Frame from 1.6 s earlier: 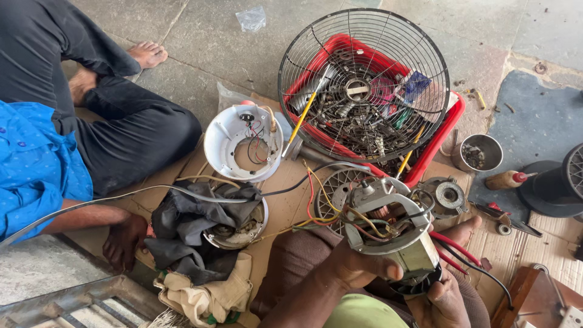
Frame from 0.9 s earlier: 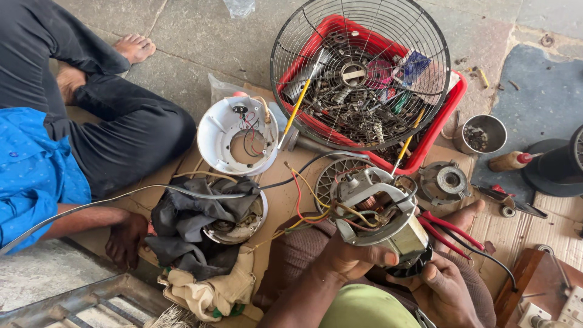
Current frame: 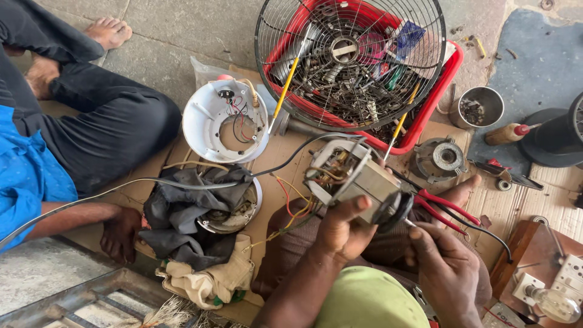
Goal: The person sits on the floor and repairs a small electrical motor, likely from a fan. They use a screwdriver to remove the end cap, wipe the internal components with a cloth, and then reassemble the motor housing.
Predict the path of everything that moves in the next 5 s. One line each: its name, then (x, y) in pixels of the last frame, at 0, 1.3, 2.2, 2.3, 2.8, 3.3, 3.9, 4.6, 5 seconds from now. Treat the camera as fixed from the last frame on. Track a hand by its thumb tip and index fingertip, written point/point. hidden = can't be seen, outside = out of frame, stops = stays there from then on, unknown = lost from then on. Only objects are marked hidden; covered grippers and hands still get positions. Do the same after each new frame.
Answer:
electric motor with wires: (362, 187) (346, 175) (358, 173) (357, 178) (385, 182) (373, 169) (355, 162) (357, 170) (358, 171)
left hand: (367, 201)/(378, 165) (349, 196)/(358, 170) (368, 187)/(363, 166) (363, 175)/(369, 166) (359, 152)/(397, 159) (344, 147)/(382, 148) (320, 154)/(333, 170) (371, 139)/(361, 157) (369, 142)/(363, 150)
right hand: (417, 236)/(411, 227) (419, 209)/(393, 214) (423, 198)/(382, 191) (455, 195)/(390, 194) (471, 180)/(433, 178) (406, 160)/(398, 154) (373, 138)/(365, 140) (380, 145)/(369, 142) (378, 145)/(368, 144)

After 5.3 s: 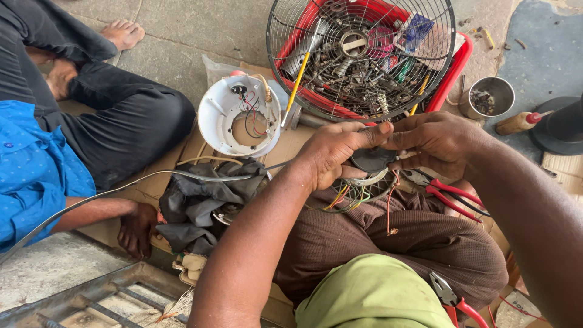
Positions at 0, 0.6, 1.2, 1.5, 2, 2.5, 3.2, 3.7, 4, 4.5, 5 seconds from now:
electric motor with wires: (369, 162) (370, 161) (368, 156) (365, 159) (374, 153) (348, 128) (363, 149) (358, 144) (364, 150) (355, 133) (354, 134)
yellow-handled screwdriver: (419, 96) (419, 96) (419, 96) (419, 96) (419, 96) (419, 96) (427, 90) (499, 103) (502, 107) (511, 117) (448, 88)
left hand: (384, 128)/(382, 135) (383, 127)/(379, 131) (366, 160)/(351, 139) (368, 179)/(354, 140) (390, 164)/(363, 118) (351, 127)/(341, 100) (380, 165)/(360, 117) (371, 158)/(362, 107) (379, 162)/(369, 112) (372, 90)/(349, 106) (365, 84)/(339, 112)
right hand: (391, 136)/(382, 136) (392, 136)/(382, 135) (411, 151)/(398, 145) (403, 158)/(391, 151) (473, 186)/(468, 183) (472, 200)/(479, 199) (383, 145)/(401, 131) (521, 153)/(512, 155) (538, 156)/(530, 156) (489, 164)/(483, 154) (434, 146)/(427, 133)

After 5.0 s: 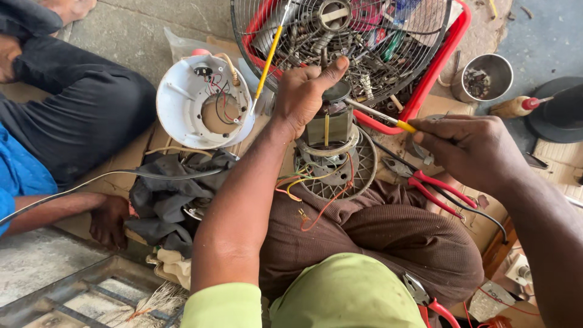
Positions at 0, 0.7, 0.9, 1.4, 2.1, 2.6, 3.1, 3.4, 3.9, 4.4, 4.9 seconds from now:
electric motor with wires: (330, 125) (332, 126) (333, 127) (337, 123) (341, 126) (334, 141) (336, 133) (337, 124) (333, 129) (340, 123) (344, 157)
yellow-handled screwdriver: (410, 128) (405, 125) (403, 131) (401, 135) (401, 147) (396, 158) (393, 150) (394, 143) (445, 191) (405, 275) (397, 278)
left hand: (344, 64)/(314, 98) (345, 69)/(315, 101) (348, 71)/(324, 102) (353, 64)/(323, 96) (360, 48)/(357, 72) (352, 78)/(355, 94) (355, 72)/(338, 103) (359, 75)/(360, 79) (346, 59)/(340, 91) (356, 53)/(338, 89) (369, 136)/(363, 121)
right hand: (422, 141)/(415, 124) (405, 139)/(400, 126) (400, 143)/(398, 130) (396, 149)/(394, 138) (397, 154)/(390, 144) (397, 162)/(395, 151) (395, 158)/(393, 148) (396, 154)/(394, 143) (448, 198)/(444, 186) (405, 281)/(403, 264) (396, 215)/(394, 202)

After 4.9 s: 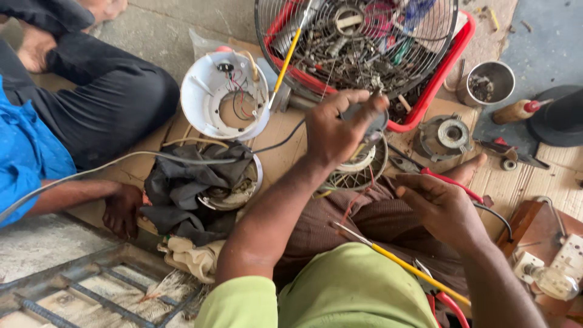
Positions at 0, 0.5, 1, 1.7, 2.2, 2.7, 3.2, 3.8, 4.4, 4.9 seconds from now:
electric motor with wires: (361, 132) (390, 135) (396, 151) (391, 154) (397, 157) (400, 157) (404, 162) (399, 159) (401, 154) (391, 154)
left hand: (386, 110)/(377, 102) (402, 158)/(392, 102) (407, 166)/(392, 105) (404, 168)/(397, 108) (410, 170)/(401, 113) (406, 163)/(407, 118) (414, 171)/(413, 118) (418, 170)/(404, 116) (416, 181)/(392, 114) (407, 166)/(393, 110)
right hand: (401, 195)/(399, 185) (392, 154)/(418, 95) (401, 177)/(408, 122) (406, 178)/(418, 129) (415, 186)/(418, 130) (424, 189)/(430, 136) (430, 193)/(439, 138) (421, 190)/(426, 133) (418, 189)/(445, 141) (413, 175)/(438, 168)

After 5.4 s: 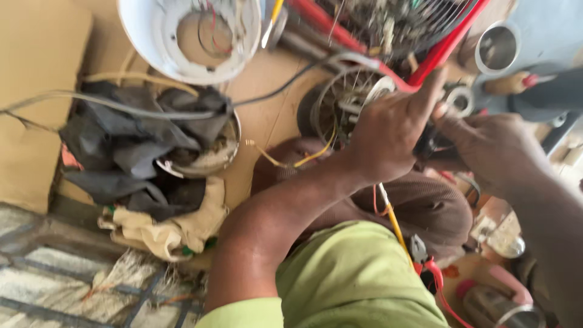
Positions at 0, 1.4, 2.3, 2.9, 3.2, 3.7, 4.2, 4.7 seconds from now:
electric motor with wires: (419, 135) (419, 130) (420, 128) (414, 118) (416, 116) (413, 121) (412, 118) (400, 121)
left hand: (426, 134)/(439, 65) (433, 145)/(445, 71) (423, 160)/(451, 85) (417, 131)/(423, 82) (415, 128)/(423, 85) (412, 128)/(417, 86) (410, 130)/(422, 87) (411, 129)/(414, 99)
right hand: (440, 122)/(441, 137) (425, 160)/(448, 100) (424, 159)/(439, 102) (427, 156)/(446, 97) (419, 157)/(440, 89) (418, 161)/(440, 97) (416, 156)/(437, 94) (414, 157)/(436, 111)

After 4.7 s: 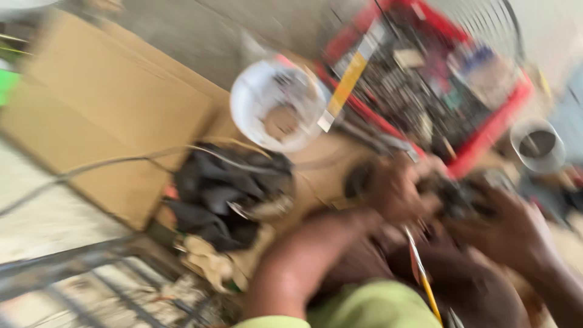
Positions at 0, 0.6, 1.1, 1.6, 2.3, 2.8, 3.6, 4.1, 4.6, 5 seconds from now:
electric motor with wires: (433, 191) (426, 168) (422, 170) (420, 175) (422, 180) (425, 184) (418, 180) (412, 178) (413, 177) (433, 172)
left hand: (440, 198)/(441, 173) (430, 160)/(430, 130) (415, 156)/(413, 131) (414, 145)/(406, 141) (474, 153)/(433, 168) (460, 149)/(420, 152) (460, 159)/(410, 147) (453, 156)/(417, 152) (453, 155)/(418, 149) (437, 207)/(440, 139)
right hand: (450, 226)/(472, 186) (492, 161)/(463, 163) (460, 146)/(450, 150) (463, 159)/(438, 157) (454, 157)/(433, 157) (459, 155)/(434, 158) (452, 154)/(428, 157) (438, 153)/(425, 154) (435, 160)/(422, 156) (467, 230)/(472, 220)

